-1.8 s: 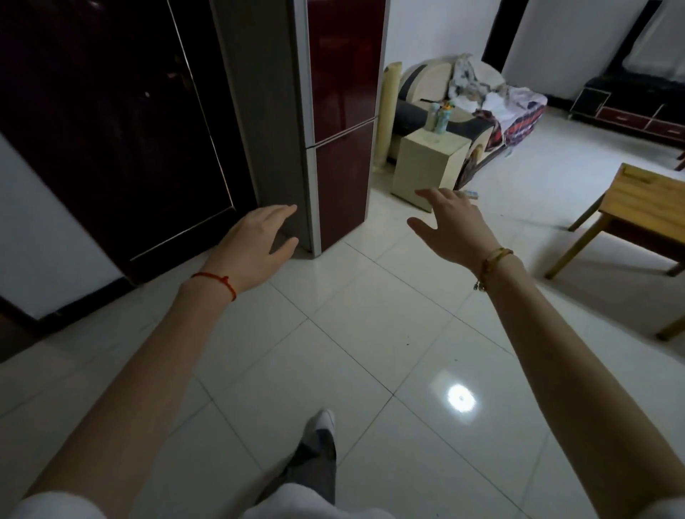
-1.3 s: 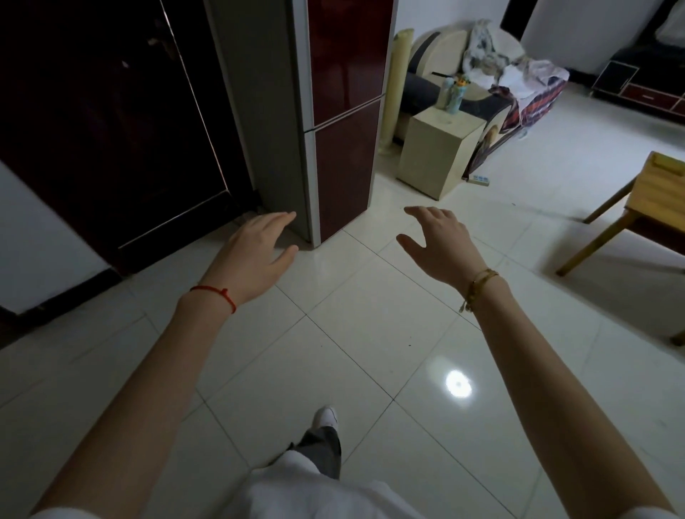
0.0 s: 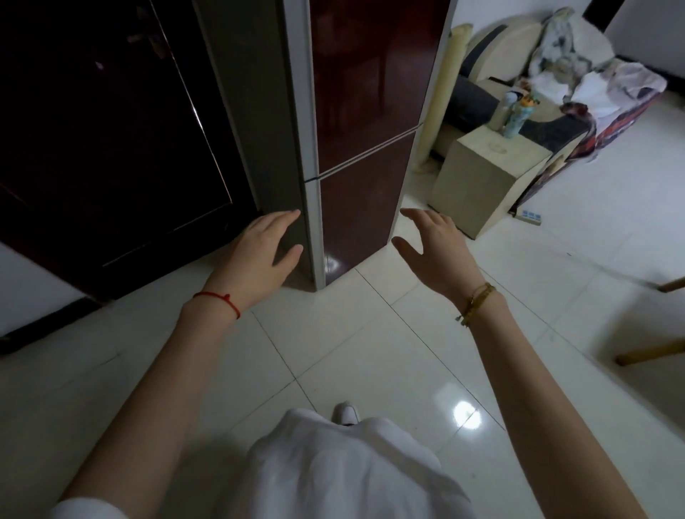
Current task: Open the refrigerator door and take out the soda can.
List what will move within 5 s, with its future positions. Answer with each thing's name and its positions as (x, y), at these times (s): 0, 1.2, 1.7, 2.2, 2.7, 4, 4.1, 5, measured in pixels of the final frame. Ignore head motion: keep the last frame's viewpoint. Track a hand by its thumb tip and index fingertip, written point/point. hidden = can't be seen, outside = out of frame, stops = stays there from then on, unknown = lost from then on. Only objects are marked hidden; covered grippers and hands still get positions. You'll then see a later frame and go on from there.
dark red upper refrigerator door: (369, 75) (369, 75) outside outside outside (470, 33) (486, 33) (553, 14)
left hand: (299, 244)/(297, 209) (270, 69)/(262, 38) (291, 60)/(285, 37) (288, 63)/(286, 39) (289, 59)/(287, 36) (389, 62)/(393, 17) (402, 67)/(409, 20) (542, 71)/(567, 23)
right hand: (396, 238)/(403, 209) (301, 106)/(318, 87) (292, 95)/(315, 69) (289, 88)/(317, 68) (288, 81)/(317, 62) (428, 124)/(447, 110) (445, 124)/(463, 112) (595, 116)/(589, 114)

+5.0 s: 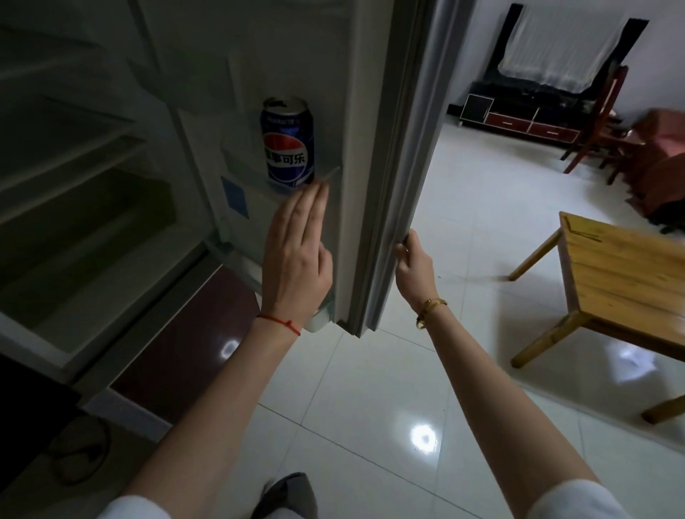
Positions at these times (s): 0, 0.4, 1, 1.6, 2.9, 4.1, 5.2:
dark red upper refrigerator door: (310, 144) (316, 126) (318, 90) (331, 80) (353, 65) (396, 97) (357, 178)
blue Pepsi can: (288, 143) (288, 143) (288, 143) (288, 143) (408, 63) (454, 169) (354, 353)
left hand: (316, 239)/(317, 186) (361, 208)/(369, 161) (402, 172)/(402, 129) (407, 114)/(380, 76) (422, 63)/(387, 48) (469, 171)/(432, 155) (389, 348)/(302, 345)
right hand: (401, 247)/(395, 243) (424, 214)/(416, 211) (428, 174)/(423, 172) (426, 153)/(418, 148) (422, 150)/(414, 147) (430, 182)/(424, 179) (346, 292)/(345, 243)

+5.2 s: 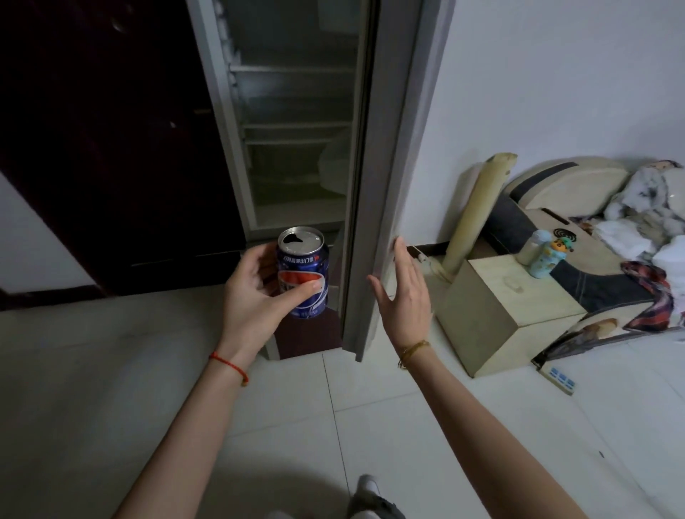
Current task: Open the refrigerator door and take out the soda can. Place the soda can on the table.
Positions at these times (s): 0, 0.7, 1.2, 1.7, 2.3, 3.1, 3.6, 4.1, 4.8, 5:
dark red upper refrigerator door: (391, 166) (327, 96) (302, 82) (284, 76) (273, 97) (273, 97) (273, 97) hidden hidden hidden
blue Pepsi can: (303, 273) (237, 221) (219, 187) (202, 164) (217, 160) (302, 228) (381, 347) outside outside hidden
left hand: (321, 288)/(284, 244) (252, 234)/(221, 201) (234, 198)/(204, 175) (215, 172)/(192, 151) (224, 172)/(214, 147) (297, 242)/(310, 214) (360, 355)/(390, 320) outside outside unknown
right hand: (371, 273)/(399, 241) (293, 221)/(292, 189) (269, 192)/(258, 159) (258, 172)/(250, 142) (248, 186)/(242, 196) (317, 260)/(307, 261) (380, 380)/(369, 365) outside outside unknown

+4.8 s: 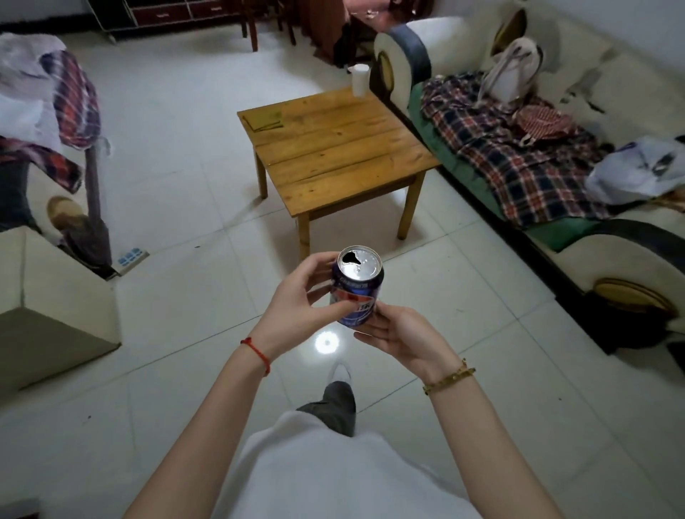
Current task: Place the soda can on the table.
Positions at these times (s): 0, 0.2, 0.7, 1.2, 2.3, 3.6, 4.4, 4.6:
blue Pepsi can: (356, 286) (372, 220) (397, 150) (424, 93) (379, 58) (362, 126) stops
left hand: (356, 304)/(345, 258) (376, 230)/(366, 190) (402, 148)/(395, 117) (432, 88)/(424, 60) (385, 50)/(375, 33) (365, 129)/(357, 117) (360, 130)/(351, 125) (361, 118)/(353, 112)
right hand: (373, 305)/(353, 311) (387, 241)/(369, 248) (407, 169)/(393, 178) (431, 109)/(420, 118) (386, 71)/(378, 79) (370, 132)/(368, 133) (383, 122)/(379, 118) (386, 109)/(381, 105)

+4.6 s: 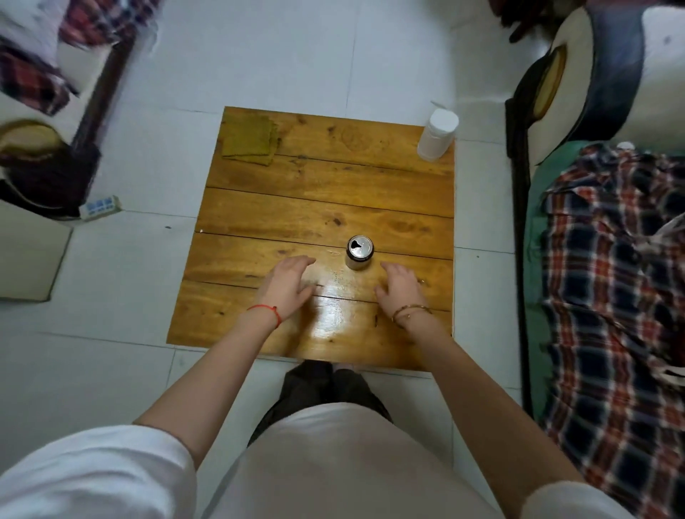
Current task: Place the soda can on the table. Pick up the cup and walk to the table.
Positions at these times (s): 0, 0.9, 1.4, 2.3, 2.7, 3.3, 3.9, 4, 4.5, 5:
left hand: (311, 285)/(312, 258) (103, 401)/(88, 365) outside outside outside outside outside outside outside outside
right hand: (376, 284)/(383, 259) (201, 326)/(200, 291) outside outside outside outside outside outside outside outside

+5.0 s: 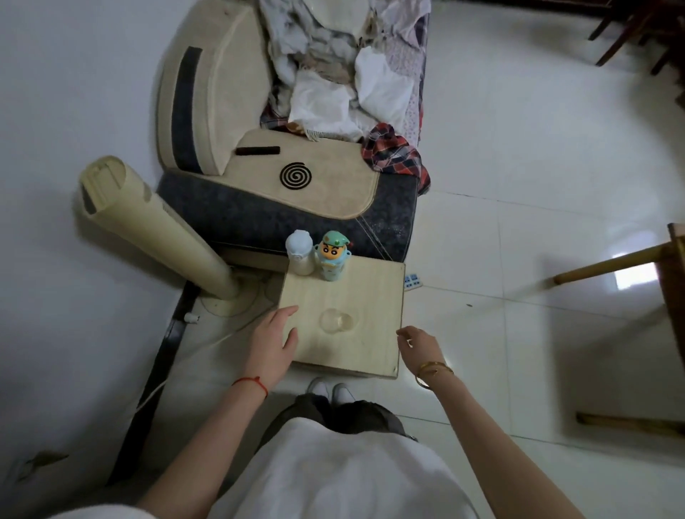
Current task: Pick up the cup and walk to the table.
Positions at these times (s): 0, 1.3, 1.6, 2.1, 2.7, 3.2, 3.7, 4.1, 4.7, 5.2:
clear plastic cup: (335, 321) (346, 316) (343, 305) (347, 296) (434, 338) (577, 436) outside outside outside outside
left hand: (294, 329)/(297, 307) (351, 325)/(341, 307) (344, 318)/(336, 296) (344, 311)/(340, 282) (428, 358)/(438, 320) (582, 465)/(600, 421) outside outside outside outside
right hand: (401, 338)/(398, 335) (360, 322)/(355, 320) (356, 313)/(351, 315) (365, 312)/(356, 313) (447, 370)/(435, 361) (582, 481)/(566, 459) outside outside outside outside

